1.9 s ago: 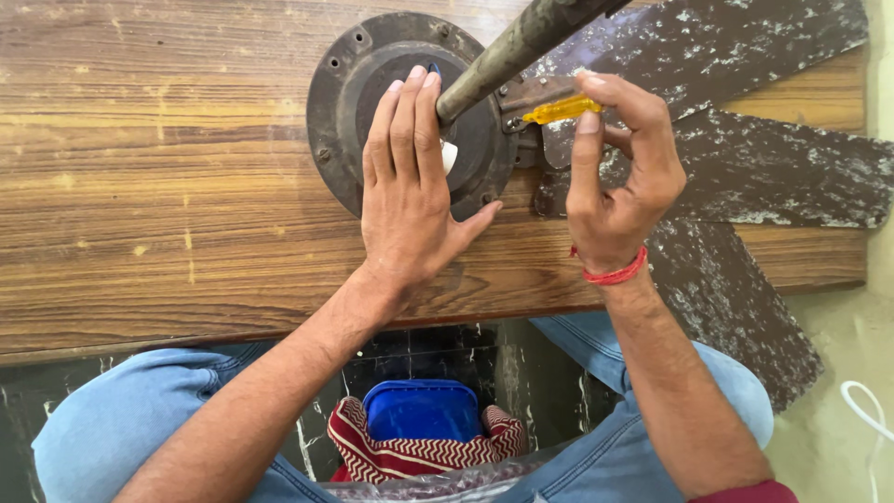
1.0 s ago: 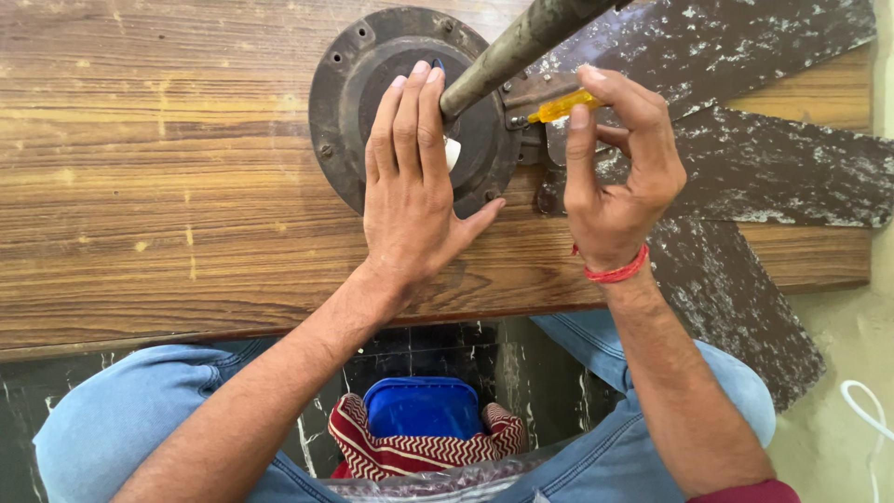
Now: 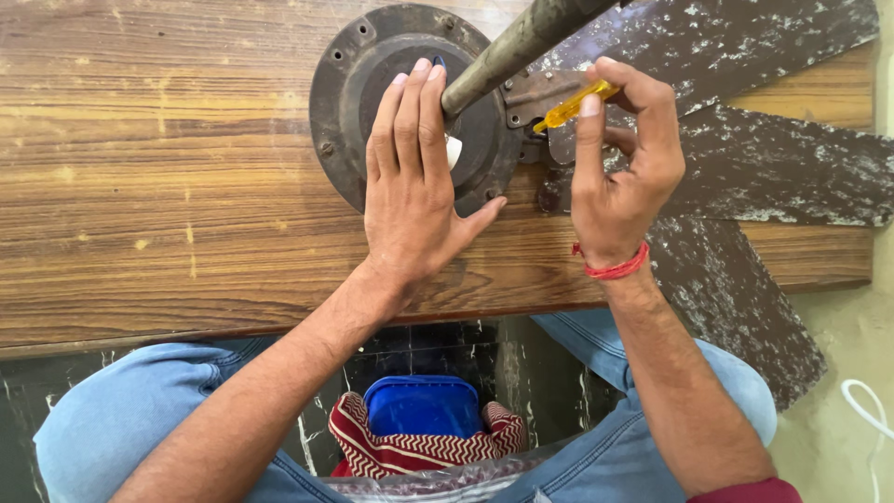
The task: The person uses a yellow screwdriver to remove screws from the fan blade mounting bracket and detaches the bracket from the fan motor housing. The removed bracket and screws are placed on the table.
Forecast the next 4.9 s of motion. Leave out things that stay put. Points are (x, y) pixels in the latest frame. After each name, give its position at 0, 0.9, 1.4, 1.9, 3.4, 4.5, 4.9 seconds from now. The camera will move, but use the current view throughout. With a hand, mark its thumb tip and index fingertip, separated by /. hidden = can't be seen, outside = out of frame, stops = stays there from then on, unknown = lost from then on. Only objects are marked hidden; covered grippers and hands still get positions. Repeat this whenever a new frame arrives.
yellow screwdriver: (570, 108) (575, 133) (578, 145) (539, 216) (518, 216) (620, 229) (603, 94)
small metal screw: hidden hidden (533, 127) hidden (481, 237) hidden hidden
right hand: (595, 97)/(597, 75) (537, 145)/(541, 122) (533, 130)/(545, 116) (517, 252)/(517, 236) (481, 251)/(498, 221) (570, 161)/(547, 160) (629, 68)/(634, 35)

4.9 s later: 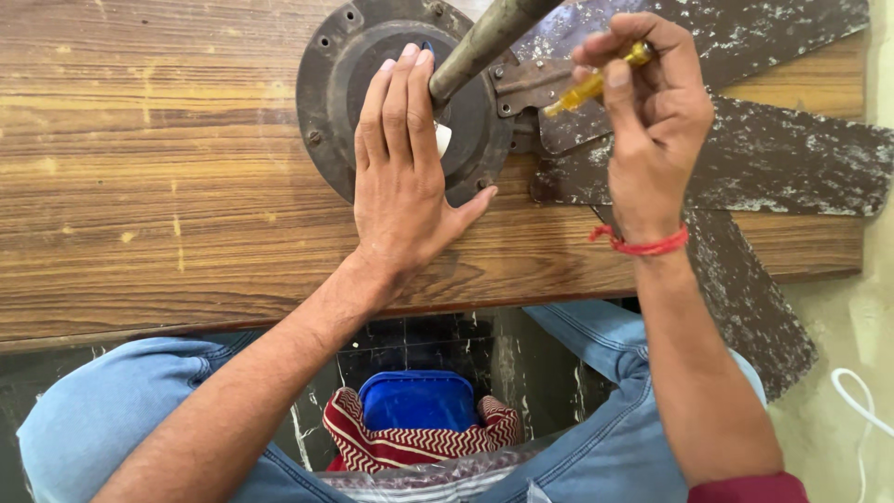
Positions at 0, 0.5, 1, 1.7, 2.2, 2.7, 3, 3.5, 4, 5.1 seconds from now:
yellow screwdriver: (587, 88) (543, 47) (548, 49) (552, 54) (556, 58) (549, 46) stops
right hand: (611, 62)/(615, 30) (559, 31)/(575, 16) (560, 33)/(566, 12) (570, 40)/(573, 23) (580, 41)/(584, 24) (555, 33)/(564, 6) (531, 37)/outside (549, 36)/outside (550, 38)/outside (554, 47)/outside

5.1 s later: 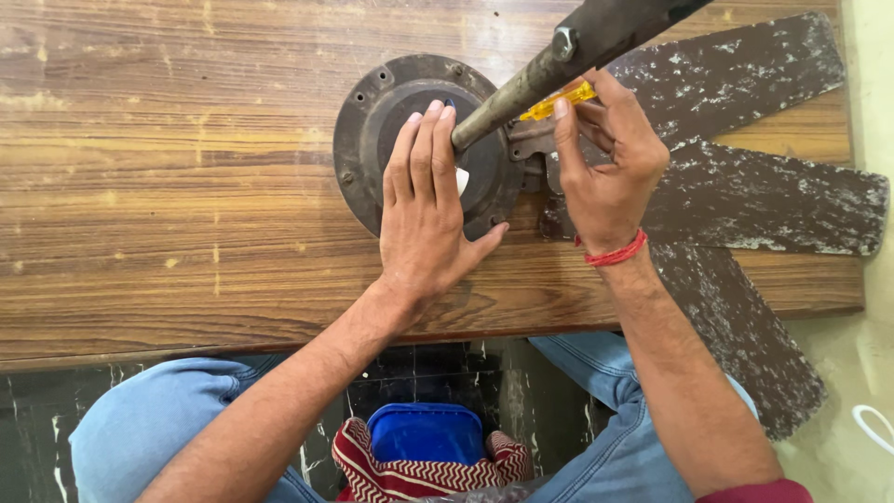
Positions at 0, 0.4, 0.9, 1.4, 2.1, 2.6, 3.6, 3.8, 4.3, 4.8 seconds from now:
right hand: (562, 104)/(582, 62) (558, 102)/(578, 64) (570, 102)/(586, 72) (580, 98)/(587, 71) (576, 101)/(586, 82) (575, 101)/(584, 84) (577, 99)/(587, 85) (590, 107)/(593, 86) (590, 100)/(595, 77) (594, 106)/(594, 84)

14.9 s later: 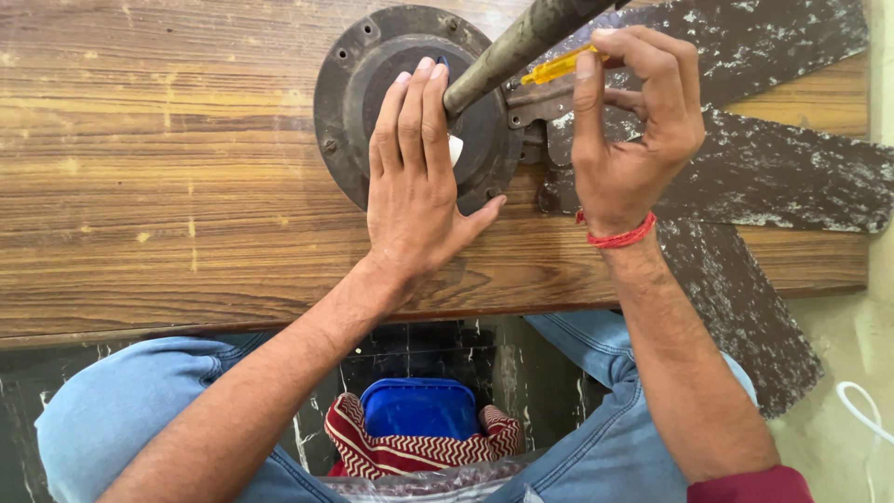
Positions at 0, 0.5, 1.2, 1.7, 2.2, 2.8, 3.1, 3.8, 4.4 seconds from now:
yellow screwdriver: (557, 67) (559, 68) (561, 64) (560, 64) (558, 64) (557, 67) (555, 79) (571, 106) (581, 92)
small metal screw: (510, 84) (511, 86) (512, 85) (511, 86) (510, 85) (509, 86) hidden hidden (527, 70)
right hand: (589, 57)/(597, 39) (587, 57)/(599, 38) (601, 56)/(602, 37) (597, 55)/(601, 35) (591, 59)/(602, 38) (591, 56)/(602, 35) (583, 63)/(590, 39) (547, 84)/(535, 75) (537, 78)/(541, 75)

